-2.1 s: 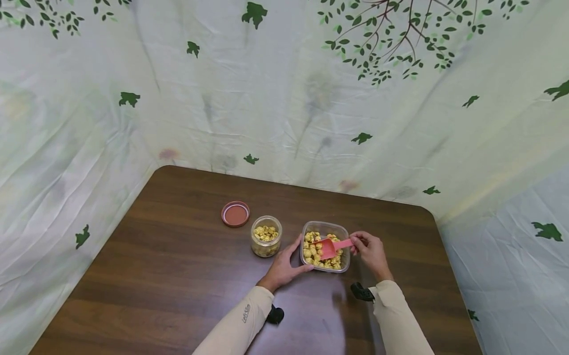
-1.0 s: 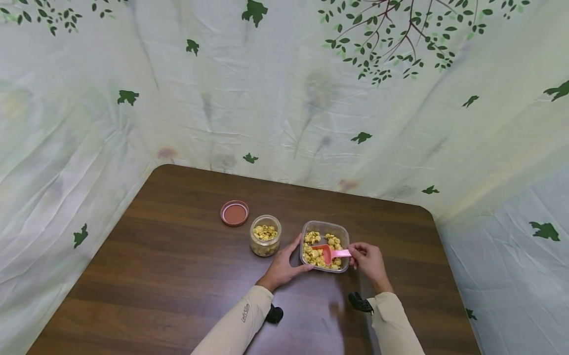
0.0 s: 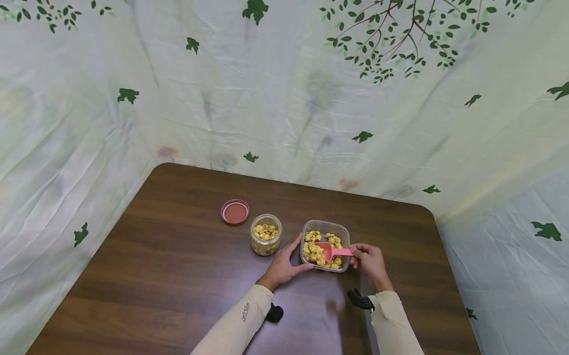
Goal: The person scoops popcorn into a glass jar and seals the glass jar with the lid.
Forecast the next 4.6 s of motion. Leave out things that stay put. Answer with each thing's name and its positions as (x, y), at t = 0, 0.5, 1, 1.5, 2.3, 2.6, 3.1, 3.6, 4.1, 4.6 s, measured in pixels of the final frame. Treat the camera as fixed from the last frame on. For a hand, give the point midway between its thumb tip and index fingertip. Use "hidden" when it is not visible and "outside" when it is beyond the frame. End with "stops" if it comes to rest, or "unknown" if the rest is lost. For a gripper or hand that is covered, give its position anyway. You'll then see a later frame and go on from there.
pink plastic scoop: (333, 252) (334, 250) (337, 249) (338, 248) (338, 246) (339, 241) (343, 231) (342, 220) (333, 215) (320, 211)
right hand: (343, 248) (346, 247) (348, 249) (349, 249) (349, 247) (352, 243) (356, 233) (355, 224) (348, 217) (335, 212)

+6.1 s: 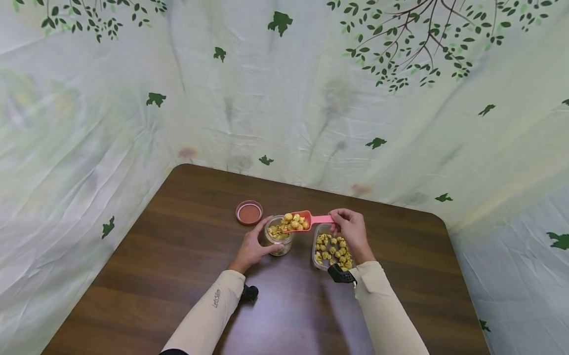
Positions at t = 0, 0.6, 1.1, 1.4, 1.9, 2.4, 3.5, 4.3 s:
pink plastic scoop: (309, 220) (305, 217) (305, 219) (304, 219) (306, 219) (311, 215) (350, 211) (361, 219)
left hand: (270, 231) (270, 231) (270, 231) (270, 231) (269, 231) (270, 224) (314, 227) (322, 241)
right hand: (323, 213) (319, 209) (318, 209) (319, 209) (321, 211) (329, 210) (370, 209) (379, 215)

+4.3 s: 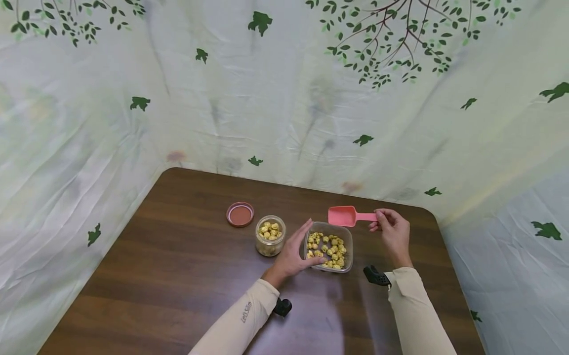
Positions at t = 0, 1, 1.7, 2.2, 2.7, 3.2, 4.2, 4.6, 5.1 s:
pink plastic scoop: (349, 216) (352, 228) (352, 233) (350, 233) (345, 238) (344, 241) (341, 248) stops
right hand: (367, 211) (365, 219) (363, 224) (356, 223) (346, 226) (344, 227) (351, 235) (351, 238) (351, 240)

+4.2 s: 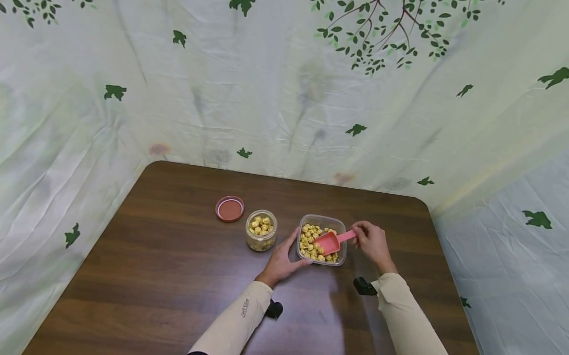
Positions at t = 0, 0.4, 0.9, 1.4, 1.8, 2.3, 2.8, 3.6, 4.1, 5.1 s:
right hand: (344, 228) (344, 231) (344, 234) (340, 241) (337, 242) (339, 243) (349, 239) (341, 232) (342, 237) (338, 242)

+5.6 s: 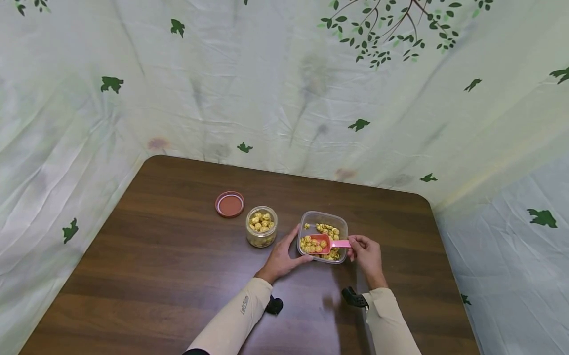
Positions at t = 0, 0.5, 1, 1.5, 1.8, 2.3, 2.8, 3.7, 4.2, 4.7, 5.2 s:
pink plastic scoop: (327, 244) (331, 243) (333, 242) (337, 241) (340, 238) (344, 226) (341, 212) (310, 204) (299, 206) (294, 211) (292, 212)
left hand: (297, 240) (297, 240) (297, 240) (297, 240) (298, 240) (296, 235) (293, 215) (244, 207) (245, 218) (249, 223) (250, 224)
right hand: (341, 239) (343, 240) (345, 241) (349, 241) (353, 239) (358, 227) (355, 212) (326, 201) (316, 202) (310, 205) (308, 206)

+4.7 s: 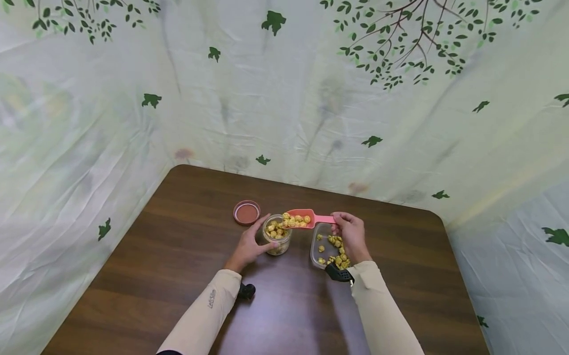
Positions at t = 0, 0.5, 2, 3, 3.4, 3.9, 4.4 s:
pink plastic scoop: (309, 219) (307, 220) (300, 217) (305, 218) (324, 219) (347, 234) (350, 247)
right hand: (325, 215) (323, 215) (308, 207) (321, 210) (342, 214) (365, 234) (367, 246)

